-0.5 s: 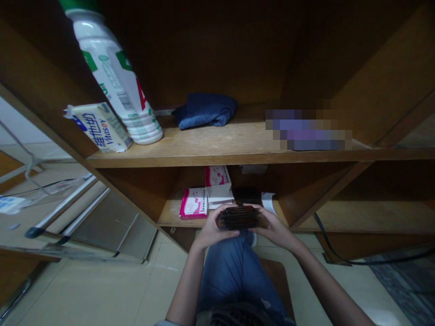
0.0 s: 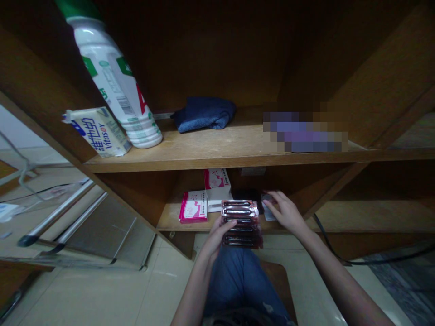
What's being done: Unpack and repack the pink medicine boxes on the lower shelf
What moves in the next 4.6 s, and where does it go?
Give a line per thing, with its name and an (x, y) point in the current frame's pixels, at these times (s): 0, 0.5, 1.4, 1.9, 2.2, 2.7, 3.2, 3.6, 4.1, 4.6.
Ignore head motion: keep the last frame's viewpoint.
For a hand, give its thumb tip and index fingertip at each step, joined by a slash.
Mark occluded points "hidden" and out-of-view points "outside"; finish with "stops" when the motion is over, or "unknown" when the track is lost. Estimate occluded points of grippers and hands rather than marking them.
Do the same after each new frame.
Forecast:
stack of brown ampoule packs: (241, 223) (237, 222) (243, 222) (244, 223) (243, 223) (244, 228) (242, 228) (240, 228) (236, 226) (233, 220)
folded white leaflet: (268, 209) (268, 209) (267, 205) (265, 205) (267, 204) (258, 208) (247, 210) (243, 218) (238, 215) (232, 208)
left hand: (237, 220)/(237, 211) (232, 217)/(235, 212) (238, 219)/(239, 212) (238, 219)/(240, 213) (238, 219)/(239, 212) (245, 226)/(242, 212) (244, 229)/(240, 214) (241, 230)/(237, 213) (236, 225)/(233, 216) (221, 211)/(223, 209)
right hand: (266, 201)/(261, 194) (268, 195)/(261, 191) (270, 195)/(263, 189) (266, 200)/(266, 187) (274, 202)/(271, 194) (259, 208)/(257, 200) (250, 209)/(250, 197) (245, 217)/(242, 196) (241, 214)/(239, 207) (238, 215)/(235, 209)

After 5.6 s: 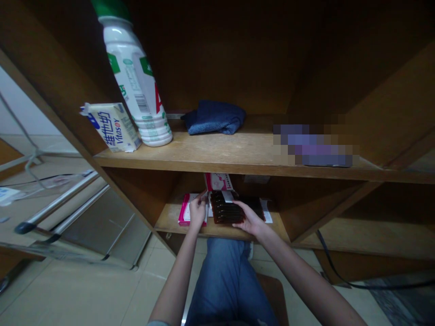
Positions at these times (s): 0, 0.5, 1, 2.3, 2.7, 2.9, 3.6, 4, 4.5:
stack of brown ampoule packs: (226, 208) (226, 210) (230, 208) (224, 181) (225, 194) hidden hidden hidden hidden
pink and white medicine box: (219, 182) (222, 183) (225, 183) (224, 189) stops
left hand: (205, 197)/(208, 191) (206, 199)/(209, 195) (210, 201)/(213, 199) (208, 186)/(207, 185) (212, 199)/(210, 195) (216, 208)/(212, 205) (228, 223)/(226, 209) (225, 220)/(225, 220) (224, 204)/(218, 192)
right hand: (233, 201)/(230, 205) (232, 202)/(229, 206) (236, 199)/(233, 200) (232, 198)/(235, 182) (235, 213)/(232, 204) (236, 218)/(234, 204) (238, 217)/(236, 206) (234, 214)/(231, 206) (236, 204)/(236, 203)

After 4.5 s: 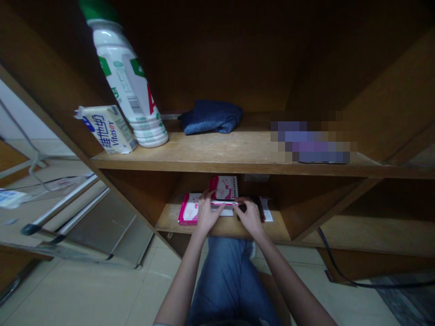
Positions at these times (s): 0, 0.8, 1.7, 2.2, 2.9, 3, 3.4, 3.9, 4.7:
pink and white medicine box: (224, 188) (213, 193) (191, 205) stops
stack of brown ampoule packs: (254, 200) (254, 200) (254, 200) (249, 207) (244, 204) (239, 207) (233, 208) (239, 216) (238, 209)
left hand: (223, 204)/(217, 191) (206, 203)/(201, 197) (209, 217)/(187, 196) (249, 224)/(240, 209) (235, 206)/(232, 204) (235, 208)/(233, 206) (234, 216)/(225, 203) (232, 225)/(229, 204) (233, 216)/(224, 199)
right hand: (235, 203)/(235, 203) (222, 203)/(223, 197) (259, 209)/(258, 205) (257, 211)/(259, 208) (252, 210)/(257, 204) (246, 212)/(252, 204) (240, 218)/(245, 204) (239, 225)/(246, 207) (239, 217)/(242, 207)

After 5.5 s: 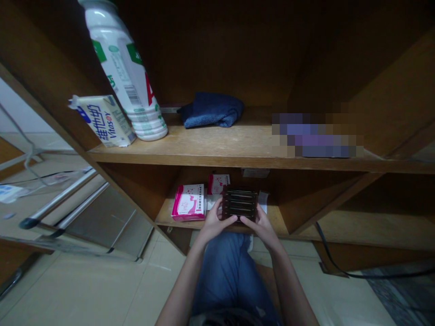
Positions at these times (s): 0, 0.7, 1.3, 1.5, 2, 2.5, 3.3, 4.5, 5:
stack of brown ampoule packs: (239, 205) (236, 216) (233, 213) (235, 216) (240, 219) (239, 219) (235, 218) (245, 214) (231, 219)
folded white leaflet: (263, 202) (263, 202) (263, 202) (262, 202) (247, 191) (248, 202) (244, 211) (253, 205) (232, 206)
left hand: (237, 218)/(228, 198) (237, 229)/(234, 206) (233, 215)/(228, 203) (235, 217)/(231, 204) (241, 226)/(238, 211) (238, 223)/(237, 213) (237, 227)/(235, 211) (225, 213)/(228, 205) (241, 229)/(238, 216)
right hand: (241, 216)/(244, 201) (238, 229)/(239, 202) (257, 202)/(269, 194) (262, 202)/(270, 192) (257, 194)/(254, 194) (248, 206)/(244, 204) (243, 213)/(248, 192) (251, 211)/(248, 209) (234, 212)/(231, 214)

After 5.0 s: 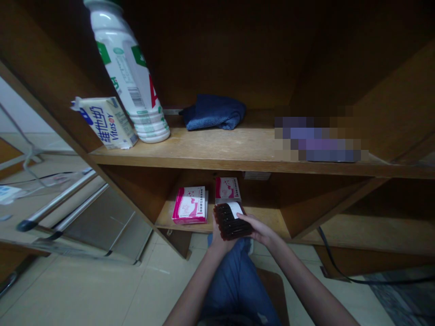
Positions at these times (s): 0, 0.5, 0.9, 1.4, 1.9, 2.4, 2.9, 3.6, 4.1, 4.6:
stack of brown ampoule packs: (232, 222) (234, 213) (229, 210) (230, 209) (229, 205) hidden hidden hidden hidden hidden
folded white leaflet: (236, 210) (238, 203) (233, 201) (234, 202) hidden hidden hidden hidden hidden hidden
left hand: (243, 232)/(239, 219) (246, 235)/(236, 212) (247, 234)/(237, 219) (239, 230)/(237, 221) (236, 230)/(234, 213) (244, 234)/(235, 212) (229, 217)/(224, 203) (229, 209)/(226, 198) (228, 202)/(222, 191) (226, 197)/(221, 189)
right hand: (235, 215)/(233, 217) (240, 206)/(237, 207) (235, 211)/(233, 206) (230, 232)/(229, 231) (224, 225)/(223, 211) (228, 214)/(227, 205) (237, 210)/(237, 204) (233, 212)/(233, 205) (234, 213)/(236, 203) (236, 212)/(236, 203)

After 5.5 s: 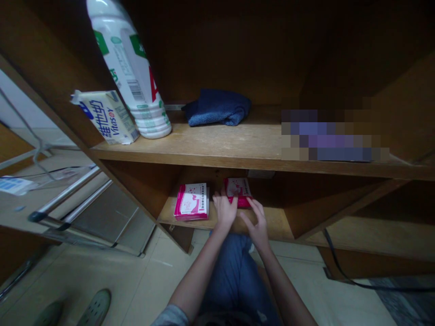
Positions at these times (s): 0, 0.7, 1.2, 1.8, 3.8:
pink and white medicine box: (192, 199) (192, 199) (192, 199) hidden (198, 186)
pink and white medicine box: (238, 191) (191, 193) (189, 194) (201, 195) (194, 211)
pink and white medicine box: (190, 218) (190, 218) (190, 218) hidden (200, 180)
left hand: (234, 195)/(225, 188) (187, 201)/(174, 189) (174, 190)/(186, 196) (198, 205)/(199, 193) (191, 223)/(189, 206)
right hand: (241, 213)/(246, 198) (198, 240)/(203, 209) (213, 199)/(216, 195) (208, 200)/(206, 190) (199, 225)/(207, 192)

